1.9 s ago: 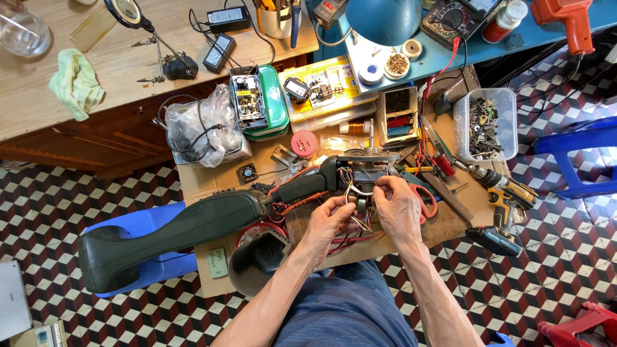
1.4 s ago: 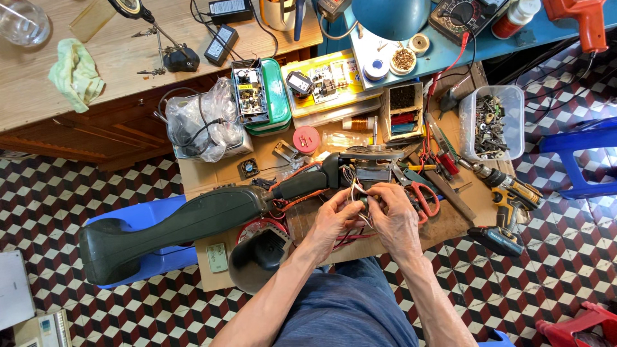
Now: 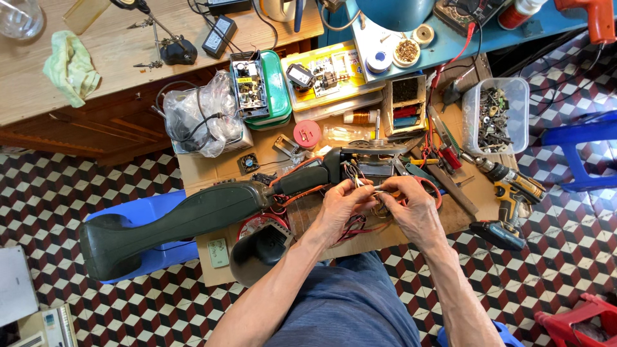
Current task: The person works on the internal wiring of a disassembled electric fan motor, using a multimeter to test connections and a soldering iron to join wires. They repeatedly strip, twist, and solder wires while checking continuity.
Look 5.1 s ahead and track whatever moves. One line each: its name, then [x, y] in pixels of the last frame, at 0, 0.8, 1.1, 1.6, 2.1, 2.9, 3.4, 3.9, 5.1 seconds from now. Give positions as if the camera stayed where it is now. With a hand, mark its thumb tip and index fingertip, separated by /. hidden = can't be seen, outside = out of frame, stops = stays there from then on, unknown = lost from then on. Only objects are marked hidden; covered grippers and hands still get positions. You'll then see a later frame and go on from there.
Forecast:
bundle of white motor wires: [359, 180] [369, 189] [382, 189] [381, 186] [381, 189] [381, 187] [380, 187] [377, 189] [361, 188]
left hand: [366, 189]/[369, 186] [360, 198]/[355, 186] [371, 201]/[377, 189] [376, 196]/[378, 180] [367, 189]/[396, 174] [376, 192]/[376, 183] [373, 187]/[372, 181] [372, 184]/[372, 179] [352, 192]/[357, 187]
right hand: [382, 196]/[384, 184] [379, 208]/[384, 199] [378, 210]/[380, 198] [388, 194]/[388, 190] [388, 192]/[388, 189] [387, 202]/[388, 195] [385, 196]/[388, 186] [376, 199]/[385, 186] [382, 193]/[381, 185]

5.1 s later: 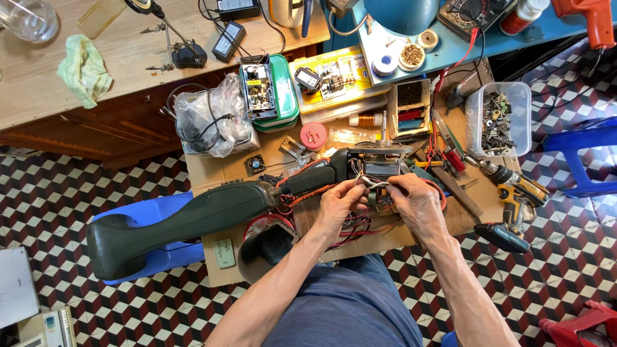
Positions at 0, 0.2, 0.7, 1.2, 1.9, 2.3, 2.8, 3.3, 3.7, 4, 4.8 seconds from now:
left hand: [360, 187]/[365, 183] [361, 185]/[366, 182] [329, 158]/[329, 171] [293, 71]/[287, 64] [291, 32]/[293, 20] [256, 14]/[241, 10] outside/[259, 2] outside outside [267, 1]/outside outside
right hand: [390, 188]/[390, 180] [390, 186]/[390, 179] [378, 190]/[382, 185] [365, 163]/[366, 144] [346, 136]/[348, 99] [343, 138]/[339, 108] [343, 144]/[339, 119] [345, 152]/[340, 128] [343, 152]/[336, 126] [345, 155]/[338, 129] [350, 156]/[345, 129]

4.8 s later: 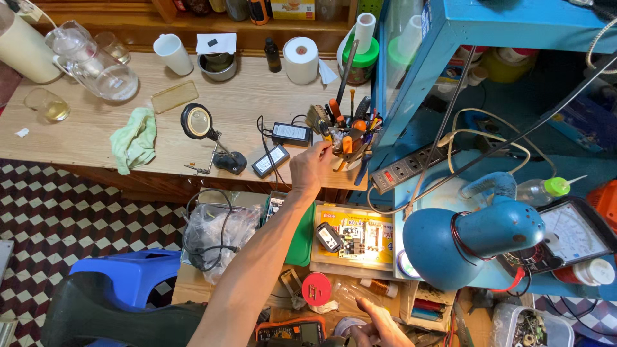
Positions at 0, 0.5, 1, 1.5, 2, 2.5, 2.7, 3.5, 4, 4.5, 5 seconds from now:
thin white cable tie: hidden [341, 258] outside outside outside outside outside outside outside outside outside
left hand: [332, 150]/[329, 144] [324, 247]/[327, 238] outside outside outside outside outside outside outside outside outside
right hand: [357, 331]/[363, 298] [372, 339]/[366, 323] outside outside outside outside outside outside outside outside outside

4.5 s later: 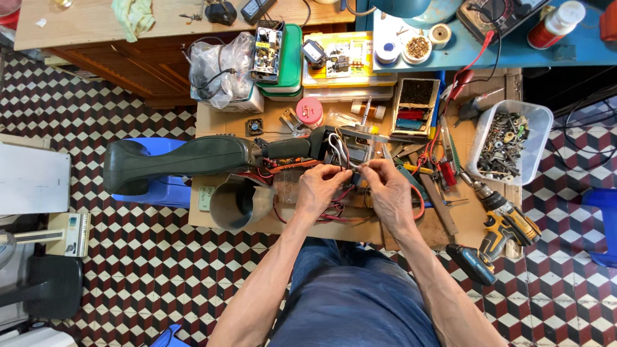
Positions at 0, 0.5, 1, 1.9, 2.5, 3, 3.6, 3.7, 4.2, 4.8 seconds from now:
bundle of white motor wires: [340, 152] [342, 150] [339, 147] [339, 151] [338, 154] [341, 159] [348, 152] [352, 152] [342, 147] [353, 165]
thin white cable tie: [369, 156] [372, 165] [359, 164] [354, 162] [349, 162] [347, 165] [355, 174] [358, 172] [355, 172] [352, 172]
left hand: [348, 173]/[343, 169] [348, 168]/[346, 163] [350, 170]/[344, 162] [344, 183]/[329, 155] [326, 164]/[325, 156] [339, 185]/[333, 185] [351, 180]/[348, 174] [353, 183]/[352, 178] [351, 188]/[356, 179] [338, 167]/[337, 162]
right hand: [366, 169]/[364, 166] [385, 172]/[386, 168] [368, 167]/[367, 160] [365, 167]/[361, 156] [359, 165]/[357, 158] [354, 169]/[355, 164] [355, 184]/[360, 167] [357, 184]/[363, 167] [349, 191]/[353, 180] [355, 179]/[359, 171]

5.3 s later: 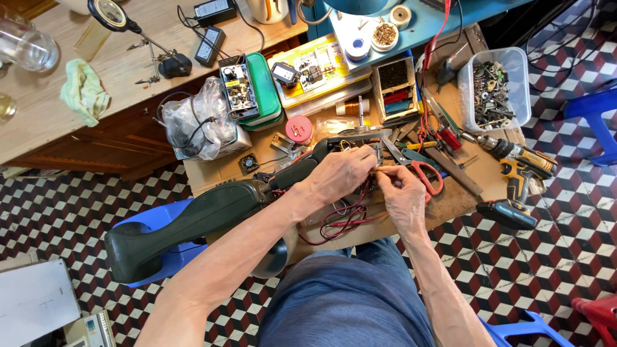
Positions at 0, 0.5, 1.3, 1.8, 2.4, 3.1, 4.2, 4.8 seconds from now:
bundle of white motor wires: [372, 166] [374, 166] [374, 166] [373, 167] [366, 161] [350, 155] [363, 162] [357, 159]
left hand: [367, 174]/[369, 165] [373, 170]/[370, 165] [377, 171]/[372, 168] [377, 172]/[369, 171] [376, 170]/[371, 168] [378, 173]/[373, 167] [355, 196]/[351, 187] [362, 172]/[363, 170]
right hand: [379, 172]/[378, 169] [382, 170]/[379, 167] [394, 169]/[384, 165] [390, 170]/[384, 165] [387, 170]/[385, 166] [386, 168]/[384, 168] [406, 153]/[391, 160] [377, 177]/[374, 169]

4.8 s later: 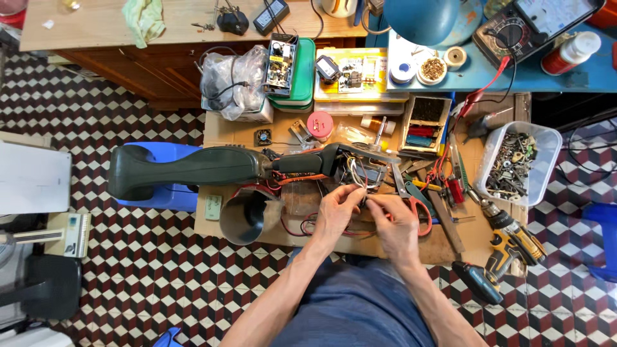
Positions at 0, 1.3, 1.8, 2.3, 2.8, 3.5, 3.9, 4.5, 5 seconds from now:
thin white cable tie: [366, 195] [374, 188] [369, 190] [367, 188] [366, 182] [369, 179] [368, 179] [365, 181] [367, 185]
left hand: [359, 191]/[362, 189] [359, 206]/[357, 199] [369, 197]/[361, 194] [362, 194]/[357, 189] [358, 174]/[357, 177] [361, 179]/[362, 178] [359, 175]/[360, 179] [356, 172]/[357, 173] [364, 194]/[361, 186]
right hand: [370, 202]/[370, 194] [387, 189]/[384, 186] [378, 192]/[377, 187] [374, 189]/[373, 184] [373, 187]/[373, 181] [372, 181]/[373, 177] [374, 181]/[373, 177] [371, 186]/[369, 182] [372, 186]/[371, 183]

